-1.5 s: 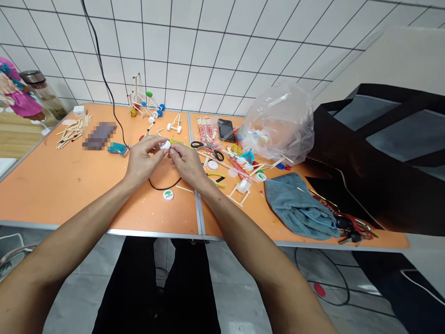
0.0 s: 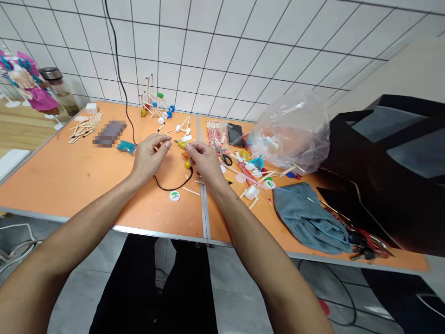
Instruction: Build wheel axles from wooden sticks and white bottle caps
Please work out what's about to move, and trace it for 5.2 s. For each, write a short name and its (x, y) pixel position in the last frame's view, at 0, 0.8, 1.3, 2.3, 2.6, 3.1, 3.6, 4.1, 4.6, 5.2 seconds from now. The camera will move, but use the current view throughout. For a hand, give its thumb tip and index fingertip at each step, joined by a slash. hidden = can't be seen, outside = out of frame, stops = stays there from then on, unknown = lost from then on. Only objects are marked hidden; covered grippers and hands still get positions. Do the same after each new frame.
white bottle cap: (186, 138) (200, 133) (194, 134) hidden hidden hidden hidden hidden hidden hidden
white bottle cap with green logo: (175, 196) (176, 193) (170, 165) (162, 156) (160, 154) (163, 151) (167, 150) (172, 152) stops
short wooden stick: (188, 144) (198, 139) (190, 141) (175, 156) (178, 150) (173, 152) (173, 152) hidden hidden hidden
left hand: (170, 142)/(173, 143) (174, 198)/(178, 201) (172, 160)/(173, 158) (171, 158)/(173, 164) (163, 146)/(172, 146) (164, 144)/(168, 142) (165, 145)/(168, 143) (173, 149)/(175, 145) (176, 147)/(175, 144) (176, 147)/(177, 142)
right hand: (180, 145)/(184, 152) (186, 137)/(196, 144) (180, 141)/(189, 144) (179, 154)/(172, 157) (183, 150)/(178, 153) (179, 152)/(174, 156) stops

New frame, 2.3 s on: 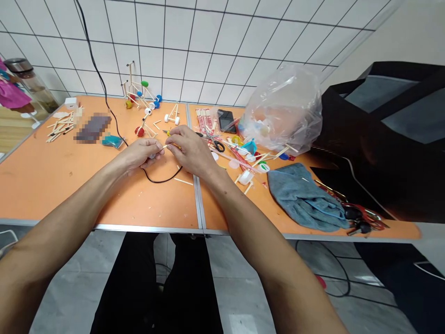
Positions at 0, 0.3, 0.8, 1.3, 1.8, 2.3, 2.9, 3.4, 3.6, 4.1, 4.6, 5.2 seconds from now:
white bottle cap with green logo: (151, 147) (149, 145) (152, 142) (156, 140) (161, 141) (162, 141) (163, 140) (164, 139) (164, 137) (163, 138) (162, 138) (169, 140)
short wooden stick: (165, 147) (167, 140) (162, 142) (163, 142) hidden hidden hidden hidden hidden hidden hidden (174, 142)
left hand: (161, 148)/(162, 154) (151, 137)/(160, 135) (152, 135)/(155, 131) (153, 135)/(156, 132) (161, 139)/(163, 134) (164, 137)/(163, 133) (165, 136)/(165, 131) (166, 138)/(167, 133) (167, 135)/(168, 132) (163, 138)/(169, 132) (162, 139)/(168, 130) (160, 132)/(166, 130)
right hand: (169, 144)/(162, 147) (172, 140)/(167, 143) (168, 142)/(164, 146) (167, 142)/(162, 145) (169, 141)/(164, 142) (168, 142)/(164, 143) (170, 144)/(164, 143) (169, 142)/(163, 144) (167, 138)/(163, 143) (164, 139)/(165, 145) (162, 139)/(164, 145) (161, 140)/(173, 143)

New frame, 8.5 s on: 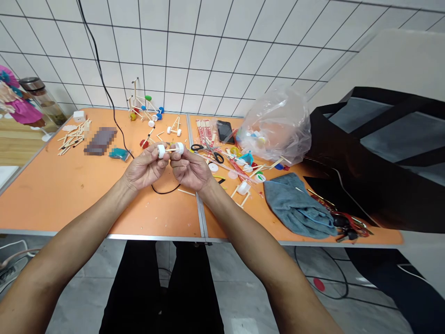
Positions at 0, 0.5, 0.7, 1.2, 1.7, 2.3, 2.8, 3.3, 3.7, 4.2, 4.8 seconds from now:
white bottle cap: (179, 148) (179, 147) (181, 148) (179, 149) (177, 148) (178, 147) (177, 146) (175, 146) (172, 145) (175, 146) (168, 148)
white bottle cap with green logo: (161, 151) (162, 150) (163, 149) (159, 152) (157, 151) (158, 150) (158, 149) (157, 147) (154, 144) (159, 153) (165, 165)
left hand: (165, 149)/(159, 145) (164, 148)/(160, 144) (161, 143)/(168, 139) (161, 144)/(163, 143) (160, 142)/(157, 144) (162, 140)/(162, 137) (163, 144)/(162, 140) (156, 142)/(162, 132) (154, 140)/(161, 131) (161, 141)/(164, 147) (176, 156)/(165, 154)
right hand: (176, 150)/(173, 146) (176, 148)/(174, 146) (177, 146)/(172, 144) (174, 147)/(173, 143) (174, 146)/(172, 143) (172, 145)/(171, 139) (173, 142)/(171, 137) (174, 138)/(167, 140) (168, 144)/(169, 140) (168, 150)/(172, 145) (160, 157)/(167, 146)

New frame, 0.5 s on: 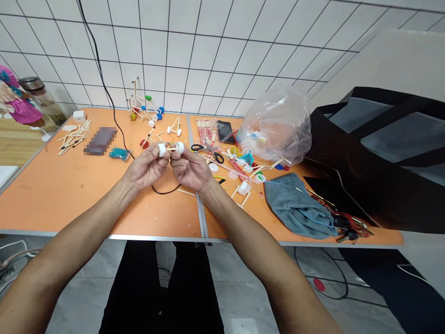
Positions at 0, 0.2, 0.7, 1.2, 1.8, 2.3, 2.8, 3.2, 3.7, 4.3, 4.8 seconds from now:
white bottle cap: (179, 148) (181, 148) (179, 149) (177, 148) (178, 147) (177, 146) (175, 147) (172, 145) (175, 146) (169, 148) (167, 144)
white bottle cap with green logo: (162, 150) (163, 149) (159, 152) (157, 151) (158, 150) (158, 149) (157, 147) (154, 145) (160, 154) (165, 165) (167, 162)
short wooden stick: (171, 149) (172, 148) (169, 151) (167, 149) (168, 148) (168, 149) (166, 146) (164, 144) (167, 150) (167, 157) (167, 154)
left hand: (165, 148)/(160, 144) (161, 143)/(168, 139) (161, 145)/(163, 143) (161, 143)/(157, 144) (162, 140)/(163, 137) (163, 144)/(162, 140) (156, 142)/(162, 132) (154, 140)/(161, 131) (161, 142)/(164, 147) (176, 156)/(166, 154) (173, 150)/(164, 151)
right hand: (176, 148)/(174, 146) (177, 146)/(172, 144) (174, 147)/(173, 143) (174, 146)/(173, 143) (172, 145)/(172, 139) (173, 142)/(171, 137) (174, 138)/(167, 140) (168, 144)/(169, 140) (168, 150)/(172, 145) (160, 157)/(167, 146) (162, 154)/(161, 153)

